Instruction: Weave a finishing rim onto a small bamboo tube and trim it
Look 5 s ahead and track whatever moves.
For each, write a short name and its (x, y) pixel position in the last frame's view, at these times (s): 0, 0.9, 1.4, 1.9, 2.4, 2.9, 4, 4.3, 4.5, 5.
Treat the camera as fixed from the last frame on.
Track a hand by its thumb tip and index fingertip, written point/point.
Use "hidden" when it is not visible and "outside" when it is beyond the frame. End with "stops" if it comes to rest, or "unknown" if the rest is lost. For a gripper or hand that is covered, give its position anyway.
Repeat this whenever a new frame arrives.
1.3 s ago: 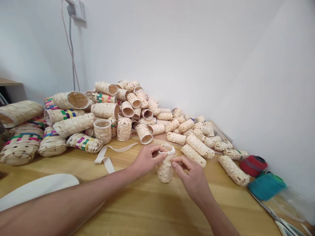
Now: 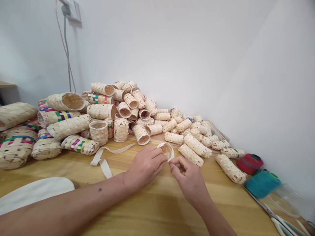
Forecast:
small woven bamboo tube with white rim: (164, 155) (173, 169) (165, 172) (162, 167) (163, 168) (163, 164) (163, 155) (163, 152) (165, 156) (172, 168)
thin needle with thread: (168, 161) (191, 150) (169, 165) hidden hidden hidden (167, 162) (169, 165) (171, 167) (189, 151)
left hand: (166, 160)/(165, 163) (174, 177)/(174, 180) (171, 167)/(174, 170) (166, 156)/(166, 159) (165, 155)/(164, 157) (164, 154)/(163, 159) (165, 160)/(164, 163) (166, 160)/(165, 161) (168, 163)/(167, 165) (169, 173)/(169, 177)
right hand: (172, 164)/(171, 170) (195, 149)/(191, 153) (181, 166)/(177, 166) (153, 205)/(138, 210) (170, 160)/(166, 162) (171, 161)/(165, 160) (169, 163)/(167, 169) (175, 156)/(173, 161) (175, 157)/(172, 159) (192, 151)/(188, 158)

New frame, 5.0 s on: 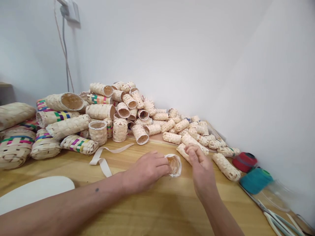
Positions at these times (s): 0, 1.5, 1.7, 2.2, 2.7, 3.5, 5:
small woven bamboo tube with white rim: (170, 166) (158, 156) (163, 157) (159, 161) (159, 161) (159, 161) (164, 153)
left hand: (168, 170)/(167, 174) (159, 150)/(163, 152) (160, 151)/(162, 151) (160, 152)/(161, 154) (160, 151)/(160, 156) (161, 152)/(160, 156) (165, 160)/(165, 162)
right hand: (189, 149)/(185, 156) (168, 157)/(167, 160) (169, 156)/(167, 159) (167, 159)/(162, 157) (167, 160)/(162, 158) (167, 161)/(162, 159) (171, 159)/(166, 158)

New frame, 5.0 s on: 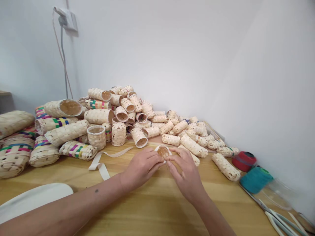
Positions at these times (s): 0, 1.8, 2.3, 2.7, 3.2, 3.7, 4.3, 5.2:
small woven bamboo tube with white rim: (162, 155) (163, 170) (168, 171) (168, 172) (168, 172) (172, 168) (169, 166) (169, 163)
left hand: (163, 162)/(163, 165) (167, 164)/(166, 169) (163, 160)/(167, 161) (167, 162)/(172, 163) (169, 164)/(162, 171) (162, 173)/(159, 176) (160, 163)/(157, 168) (164, 157)/(163, 160)
right hand: (170, 161)/(165, 161) (169, 194)/(158, 194) (173, 160)/(166, 159) (175, 158)/(169, 163) (173, 160)/(169, 167) (173, 160)/(169, 167) (175, 156)/(170, 159) (179, 155)/(173, 157)

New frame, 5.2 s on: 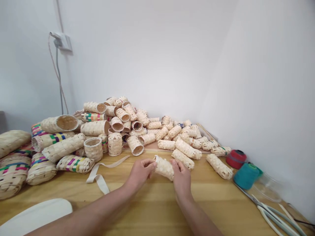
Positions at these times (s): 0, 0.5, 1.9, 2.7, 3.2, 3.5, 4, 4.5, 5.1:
small woven bamboo tube with white rim: (164, 168) (153, 169) (158, 172) (154, 169) (155, 170) (155, 170) (156, 167) (155, 161) (161, 171)
left hand: (159, 162)/(158, 166) (154, 158)/(153, 162) (160, 171)/(161, 168) (157, 161)/(159, 164) (156, 161)/(158, 166) (156, 162)/(157, 167) (157, 166)/(159, 169) (158, 165)/(159, 167) (162, 178)/(165, 184)
right hand: (173, 160)/(169, 161) (171, 159)/(167, 155) (166, 163)/(165, 170) (165, 165)/(159, 165) (164, 166)/(159, 164) (165, 167)/(159, 165) (166, 168)/(160, 169) (165, 167)/(162, 165) (163, 170)/(162, 177)

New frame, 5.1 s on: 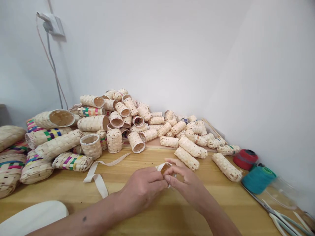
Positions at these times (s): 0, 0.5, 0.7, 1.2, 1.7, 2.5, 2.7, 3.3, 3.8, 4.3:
small woven bamboo tube with white rim: (163, 175) (167, 184) (167, 192) (165, 196) (164, 196) (162, 194) (162, 194) (162, 195) (159, 194) (159, 194)
left hand: (164, 184)/(167, 190) (168, 194)/(170, 203) (171, 197)/(170, 205) (168, 190)/(168, 196) (170, 190)/(163, 202) (168, 186)/(169, 186) (168, 188)/(172, 182) (170, 187)/(167, 193) (164, 183)/(158, 192) (162, 182)/(154, 193)
right hand: (165, 175)/(164, 182) (172, 168)/(171, 176) (180, 162)/(178, 168) (182, 166)/(185, 165) (178, 174)/(177, 178) (182, 173)/(181, 176) (178, 183)/(176, 187) (171, 185)/(169, 191) (165, 183)/(163, 187) (164, 183)/(162, 188)

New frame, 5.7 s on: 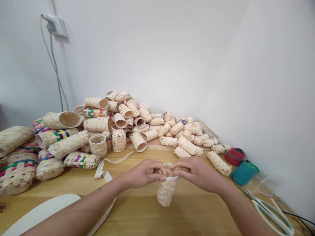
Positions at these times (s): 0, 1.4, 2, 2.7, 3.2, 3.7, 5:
small woven bamboo tube with white rim: (167, 186) (165, 186) (164, 179) (164, 179) (164, 167) (165, 168) (160, 165)
left hand: (170, 179)/(165, 182) (166, 172)/(166, 179) (165, 167)/(166, 172) (165, 168)/(165, 172) (167, 171)/(166, 176) (167, 177)/(168, 180) (163, 164)/(165, 168)
right hand: (175, 171)/(169, 172) (163, 177)/(149, 178) (170, 171)/(167, 173) (172, 174)/(167, 175) (171, 175)/(169, 181) (175, 172)/(170, 169) (179, 204)/(171, 206)

